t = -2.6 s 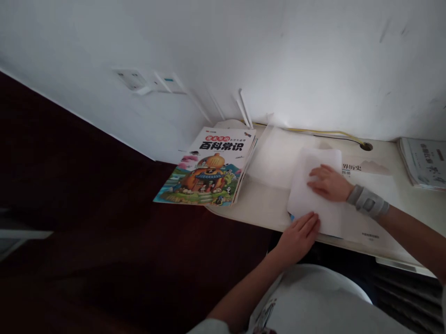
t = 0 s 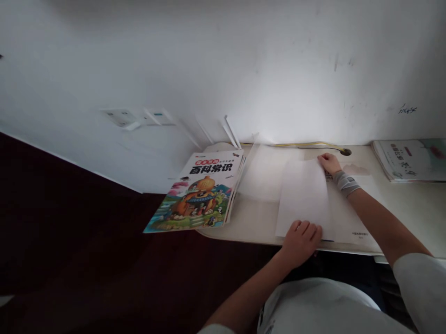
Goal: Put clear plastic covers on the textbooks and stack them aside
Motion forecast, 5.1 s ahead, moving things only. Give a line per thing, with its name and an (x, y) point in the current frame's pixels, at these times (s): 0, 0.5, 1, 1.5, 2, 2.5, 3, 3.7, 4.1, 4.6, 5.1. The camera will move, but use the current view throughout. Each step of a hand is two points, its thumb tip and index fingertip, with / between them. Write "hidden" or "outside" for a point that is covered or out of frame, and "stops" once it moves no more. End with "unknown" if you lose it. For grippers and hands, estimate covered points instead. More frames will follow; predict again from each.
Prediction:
pink history textbook: (329, 200) (327, 202) (325, 203) (320, 204) (320, 204) (364, 205) (354, 201) (344, 202) (343, 199) (344, 198) (343, 208)
clear plastic book cover: (329, 201) (327, 203) (325, 204) (320, 204) (320, 205) (363, 199) (356, 201) (344, 202) (345, 200) (346, 198) (346, 208)
left hand: (317, 235)/(319, 229) (307, 235)/(310, 229) (300, 234)/(304, 229) (295, 233)/(299, 230) (259, 213)/(253, 202) (376, 177)/(372, 156) (383, 207)/(383, 191) (334, 224)/(322, 219) (328, 181)/(325, 170) (323, 183)/(319, 170) (313, 170)/(308, 172)
right hand: (318, 156)/(318, 160) (314, 164)/(315, 156) (310, 169)/(310, 158) (306, 175)/(305, 162) (308, 169)/(308, 158) unknown

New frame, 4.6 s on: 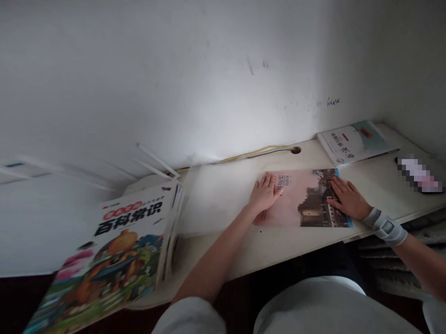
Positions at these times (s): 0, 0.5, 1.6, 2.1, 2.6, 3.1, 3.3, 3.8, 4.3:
pink history textbook: (303, 198) (306, 208) (304, 210) (304, 212) (306, 214) (305, 210) (305, 208) (305, 211) (304, 213)
clear plastic book cover: (305, 198) (308, 207) (306, 210) (306, 212) (309, 213) (308, 209) (308, 207) (307, 210) (307, 213)
left hand: (281, 189)/(274, 176) (268, 178)/(264, 182) (318, 233)/(315, 207) (318, 230)/(311, 210) (267, 194)/(261, 193) (258, 185)/(251, 179) (254, 182)/(249, 177) (299, 175)/(301, 177) (298, 174)/(298, 179)
right hand: (328, 200)/(329, 181) (334, 168)/(337, 167) (325, 170)/(326, 169) (292, 208)/(283, 194) (325, 178)/(329, 173) (330, 165)/(333, 163) (334, 162)/(334, 159) (334, 165)/(334, 165) (306, 172)/(306, 174)

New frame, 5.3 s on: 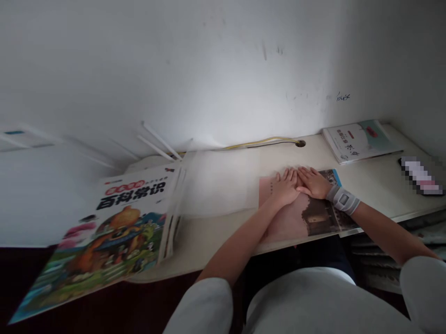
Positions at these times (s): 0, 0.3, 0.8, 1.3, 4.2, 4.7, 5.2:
pink history textbook: (303, 207) (305, 206) (306, 206) (318, 215) (354, 138) (361, 142) (361, 142)
clear plastic book cover: (306, 207) (308, 206) (308, 206) (320, 216) (356, 137) (362, 142) (362, 142)
left hand: (300, 184)/(296, 172) (285, 182)/(277, 171) (320, 245)/(317, 219) (273, 219)/(267, 205) (343, 144)/(333, 135) (258, 183)/(247, 171) (249, 213)/(242, 200)
right hand: (296, 189)/(295, 172) (316, 183)/(315, 169) (296, 186)/(291, 179) (323, 191)/(323, 182) (367, 140)/(375, 139) (309, 171)/(306, 163) (259, 215)/(257, 196)

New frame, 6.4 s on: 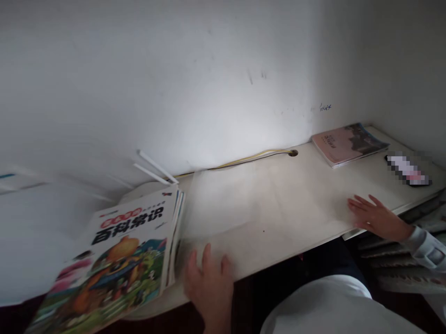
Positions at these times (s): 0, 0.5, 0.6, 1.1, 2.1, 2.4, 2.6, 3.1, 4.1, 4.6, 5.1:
clear plastic book cover: (268, 213) (276, 206) (275, 203) (280, 206) (273, 205) stops
encyclopedia book with cartoon pumpkin cover: (111, 263) (111, 263) (111, 263) (111, 263) (117, 236) (246, 208) (246, 218) stops
left hand: (224, 254)/(209, 242) (302, 229)/(291, 210) (299, 232)/(289, 212) (298, 238)/(285, 214) (40, 284)/(46, 264) (198, 222)/(196, 211) (216, 226)/(215, 217) (213, 236)/(215, 227) (221, 242)/(213, 241) (219, 241)/(215, 245) (209, 241)/(209, 249)
right hand: (354, 223)/(345, 207) (305, 218)/(305, 198) (307, 223)/(306, 202) (310, 227)/(308, 204) (311, 228)/(310, 212) (312, 228)/(310, 213) (313, 227)/(310, 212) (313, 227)/(310, 212) (282, 258)/(277, 233) stops

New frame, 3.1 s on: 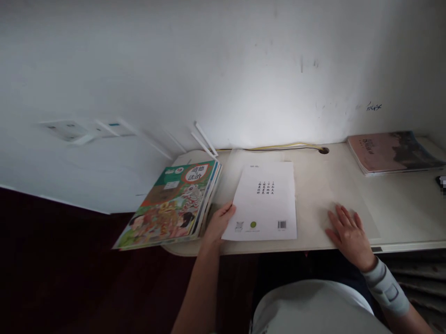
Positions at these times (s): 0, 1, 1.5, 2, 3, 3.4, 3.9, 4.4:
encyclopedia book with cartoon pumpkin cover: (263, 200) (268, 203) (267, 203) (266, 201) (279, 202) (277, 201) (277, 201) (282, 200)
left hand: (238, 209)/(240, 201) (243, 216)/(237, 213) (242, 215)/(238, 216) (235, 211)/(234, 218) (320, 225)/(328, 216) (316, 228)/(322, 219) (316, 227)/(322, 219) (325, 226)/(329, 217)
right hand: (330, 229)/(329, 213) (294, 248)/(293, 224) (294, 247)/(293, 224) (295, 247)/(293, 225) (343, 220)/(346, 202) (344, 219)/(345, 207) (350, 215)/(348, 218) (355, 212)/(351, 217)

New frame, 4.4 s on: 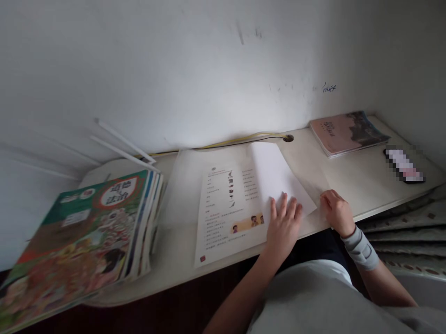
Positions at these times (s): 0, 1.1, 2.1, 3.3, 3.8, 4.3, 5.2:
clear plastic book cover: (261, 193) (264, 197) (267, 198) (270, 204) (269, 204) (269, 204) (273, 201)
encyclopedia book with cartoon pumpkin cover: (247, 202) (252, 205) (257, 204) (262, 210) (260, 210) (261, 209) (262, 204)
left hand: (297, 217)/(301, 208) (318, 230)/(315, 215) (290, 161)/(286, 160) (289, 155)/(292, 155) (292, 152)/(291, 154) (290, 154)/(296, 153) (284, 144)/(286, 135)
right hand: (323, 198)/(321, 202) (314, 206)/(313, 193) (300, 163)/(300, 159) (296, 159)/(294, 154) (302, 159)/(302, 159) (302, 160)/(301, 155) (309, 226)/(306, 210)

